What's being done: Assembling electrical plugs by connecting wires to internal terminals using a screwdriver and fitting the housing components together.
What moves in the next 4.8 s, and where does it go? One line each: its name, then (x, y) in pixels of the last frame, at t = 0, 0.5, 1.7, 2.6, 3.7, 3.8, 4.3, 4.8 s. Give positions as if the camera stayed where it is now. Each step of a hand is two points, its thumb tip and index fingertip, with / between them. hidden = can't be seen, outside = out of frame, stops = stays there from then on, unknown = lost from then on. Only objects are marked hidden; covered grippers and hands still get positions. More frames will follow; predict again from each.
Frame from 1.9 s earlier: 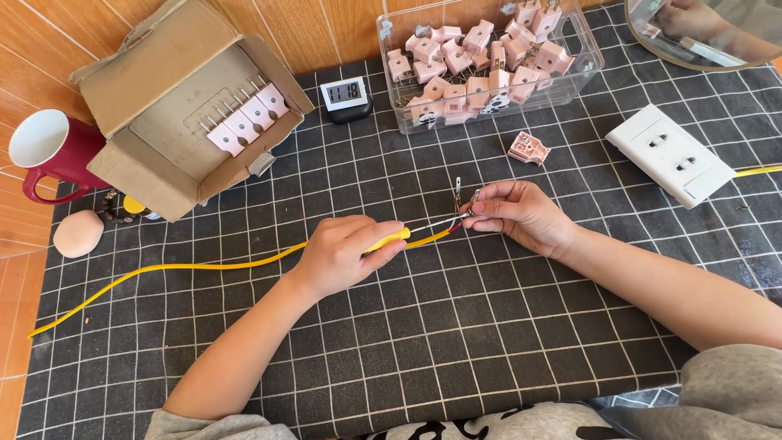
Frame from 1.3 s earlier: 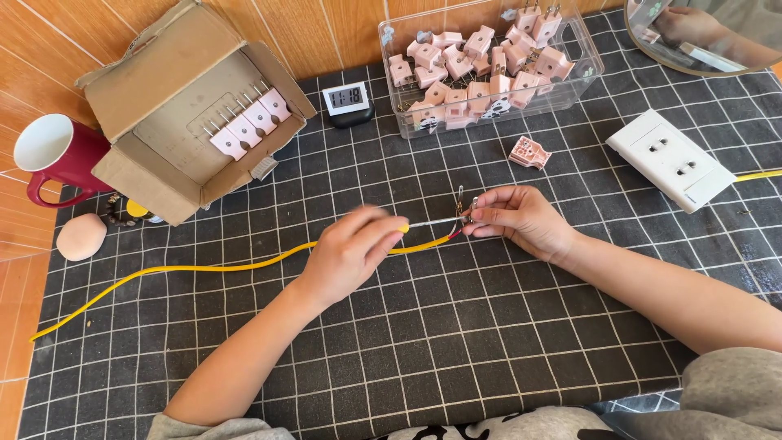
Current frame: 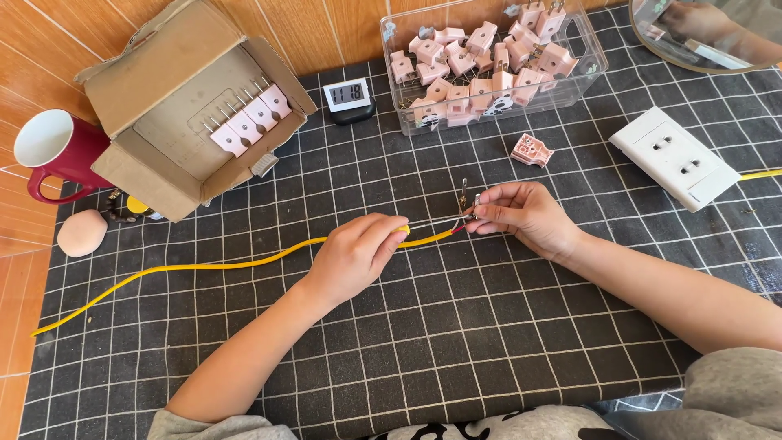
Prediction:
yellow-handled screwdriver: (406, 229) (416, 226) (386, 210) stops
yellow cable with metal prongs: (253, 264) (254, 266) (250, 272) (251, 272) (252, 282) (252, 282) (255, 284) (258, 283)
pink plug housing base half: (532, 148) (532, 148) (529, 148) (509, 172) (475, 212) (474, 212) (474, 216) (475, 220)
pink plug housing cover half: (529, 154) (529, 154) (529, 154) (504, 160) (507, 153) stops
left hand: (401, 233)/(407, 226) (405, 234)/(419, 225) (426, 252)/(432, 242) (427, 253)/(433, 245) (418, 251)/(441, 242) stops
right hand: (476, 212)/(475, 206) (477, 205)/(474, 204) (533, 151)/(540, 133) (507, 184)/(509, 175) (476, 227)/(458, 204) (474, 226)/(459, 202) (467, 223)/(458, 206) (469, 226)/(459, 218)

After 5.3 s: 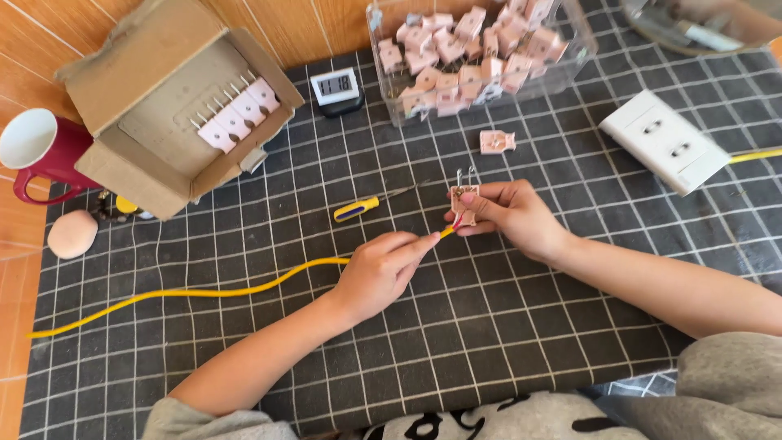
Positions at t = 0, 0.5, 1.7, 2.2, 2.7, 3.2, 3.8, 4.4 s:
yellow cable with metal prongs: (249, 291) (248, 280) (230, 277) (224, 280) (228, 281) (218, 282) (237, 281) (216, 279)
pink plug housing base half: (463, 204) (456, 194) (455, 212) stops
pink plug housing cover half: (496, 142) (496, 142) (496, 142) (496, 142) (496, 142) (496, 142) (493, 142) (378, 182)
left hand: (419, 251)/(441, 238) (416, 245)/(436, 230) (452, 194)/(457, 184) (452, 193)/(455, 187) (450, 199)/(451, 197) (457, 158)/(448, 182) (484, 156)/(493, 134) (377, 162)/(383, 166)
right hand: (462, 195)/(448, 198) (456, 181)/(438, 182) (446, 201)/(433, 203) stops

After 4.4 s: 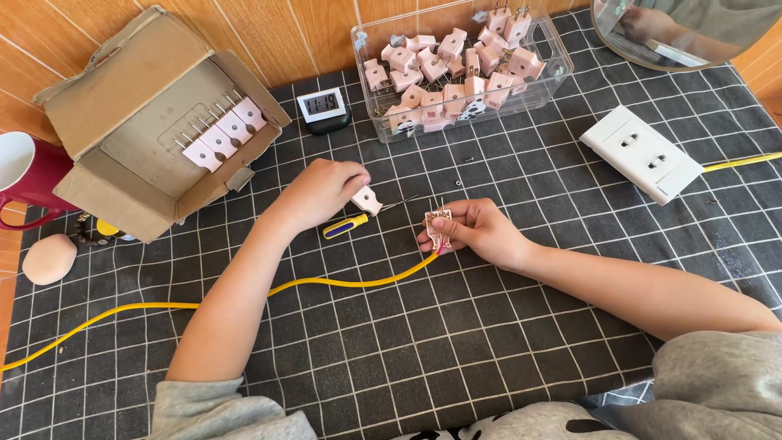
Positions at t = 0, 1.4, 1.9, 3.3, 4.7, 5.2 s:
yellow cable with metal prongs: (199, 307) (232, 305) stops
pink plug housing cover half: (365, 200) (431, 212) (443, 222) (434, 235) stops
small dark screw: (468, 160) (468, 160) (468, 160) (468, 160) (467, 165) (437, 229)
left hand: (365, 181)/(370, 184) (425, 236)/(437, 201) (439, 243)/(446, 224) (452, 244)/(420, 252) (441, 217)/(417, 248) (438, 211)/(422, 242)
right hand: (432, 220)/(420, 223) (438, 214)/(427, 216) (439, 224)/(430, 218) (436, 264)/(428, 199) (466, 169)/(472, 164) (441, 233)/(440, 233)

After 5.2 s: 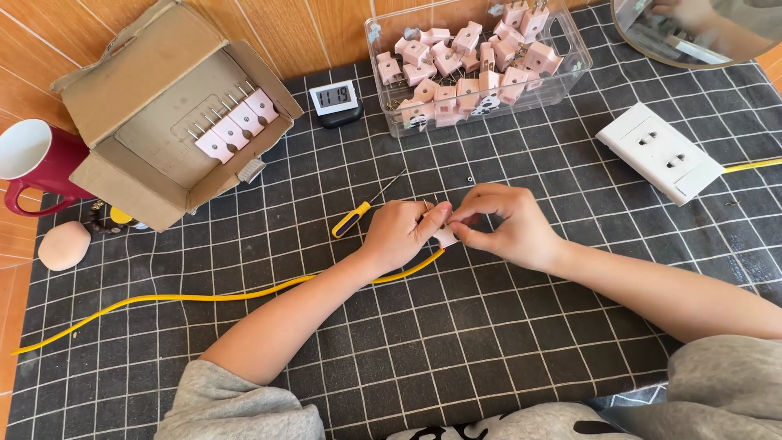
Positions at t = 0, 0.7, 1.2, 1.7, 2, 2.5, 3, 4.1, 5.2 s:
yellow-handled screwdriver: (365, 205) (365, 205) (365, 205) (365, 205) (365, 205) (365, 205) (365, 205) (369, 202) (406, 201)
yellow cable with metal prongs: (244, 296) (246, 295) (248, 296) (246, 296) (245, 296) (246, 295) (246, 298) (235, 283) (247, 277)
pink plug housing base half: (445, 235) (446, 238) (446, 230) (445, 230) (446, 235) (448, 239) (450, 246) (465, 186) (461, 187)
pink plug housing cover half: (442, 233) (445, 238) (443, 230) (443, 230) (444, 235) (446, 239) (447, 246) (463, 184) (459, 186)
left hand: (450, 204)/(432, 236) (453, 211)/(432, 241) (444, 204)/(430, 239) (443, 205)/(426, 240) (452, 210)/(433, 242) (454, 215)/(434, 242) (452, 220)/(438, 247) (368, 225)/(366, 197) (408, 201)/(402, 207)
right hand: (452, 227)/(451, 227) (449, 237)/(447, 203) (479, 181)/(473, 171) (475, 185)/(476, 181) (477, 180)/(479, 177) (478, 185)/(480, 183) (448, 237)/(445, 243) (457, 202)/(458, 193) (452, 203)/(453, 193)

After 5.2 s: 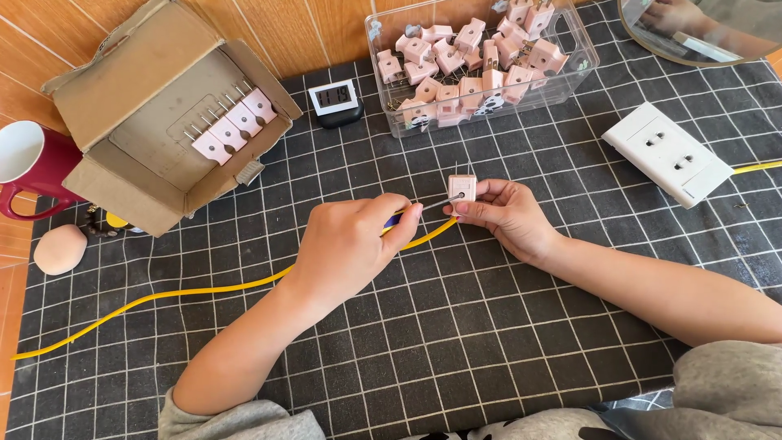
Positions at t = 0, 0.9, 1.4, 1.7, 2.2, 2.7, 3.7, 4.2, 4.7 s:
yellow-handled screwdriver: (409, 213) (431, 220) (426, 225) (425, 224) (423, 228) (418, 225) (423, 232) (435, 225) (415, 231)
left hand: (410, 210)/(405, 216) (428, 232)/(420, 230) (441, 240)/(437, 217) (439, 237)/(423, 204) (445, 246)/(451, 233) (444, 232)/(423, 193) (439, 244)/(454, 236) (445, 236)/(459, 219) (443, 234)/(440, 190)

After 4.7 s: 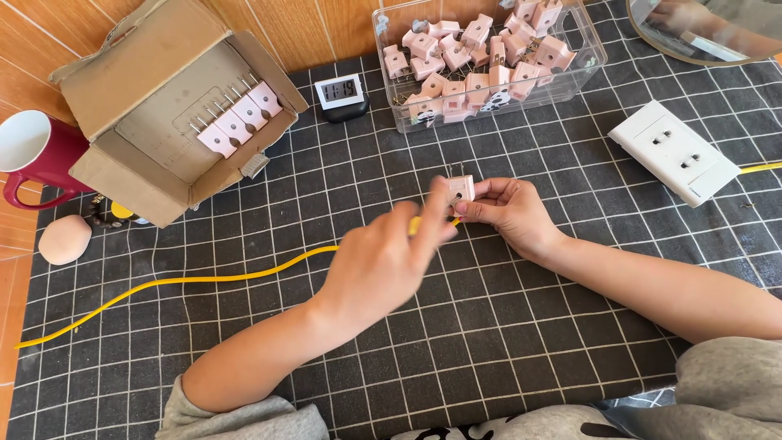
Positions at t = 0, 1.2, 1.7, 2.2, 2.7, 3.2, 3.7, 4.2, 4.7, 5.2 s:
yellow-handled screwdriver: (422, 221) (426, 213) (437, 205) (409, 199) (439, 195) (438, 200) (370, 169) stops
yellow cable with metal prongs: (247, 276) (247, 278) (247, 279) (248, 276) (255, 279) (256, 273) (227, 283) (259, 284) (240, 318) (221, 302)
pink plug housing base half: (463, 191) (463, 190) (465, 190) (473, 190) (490, 170) (488, 175) (476, 175) (502, 180) (461, 214) (447, 205)
pink plug housing cover half: (459, 189) (459, 189) (461, 189) (464, 190) (482, 171) (481, 178) (471, 176) (496, 180) (460, 212) (449, 203)
white power socket: (674, 153) (674, 153) (674, 153) (674, 153) (674, 153) (674, 153) (674, 153) (674, 153) (674, 153) (619, 158)
left hand: (448, 227)/(446, 183) (429, 222)/(445, 200) (430, 216)/(428, 225) (427, 200)/(427, 202) (428, 211)/(435, 197) (414, 209)/(429, 197) (369, 178)/(376, 165) (485, 285)/(487, 283) (461, 232)/(461, 205) (438, 211)/(443, 187)
right hand: (455, 207)/(459, 197) (456, 204)/(458, 195) (457, 207)/(462, 200) (456, 210)/(466, 197) (473, 188)/(488, 176) (477, 195)/(496, 179) (476, 173)/(469, 177) (511, 174)/(480, 158) (470, 213)/(461, 207) (608, 195)/(642, 163)

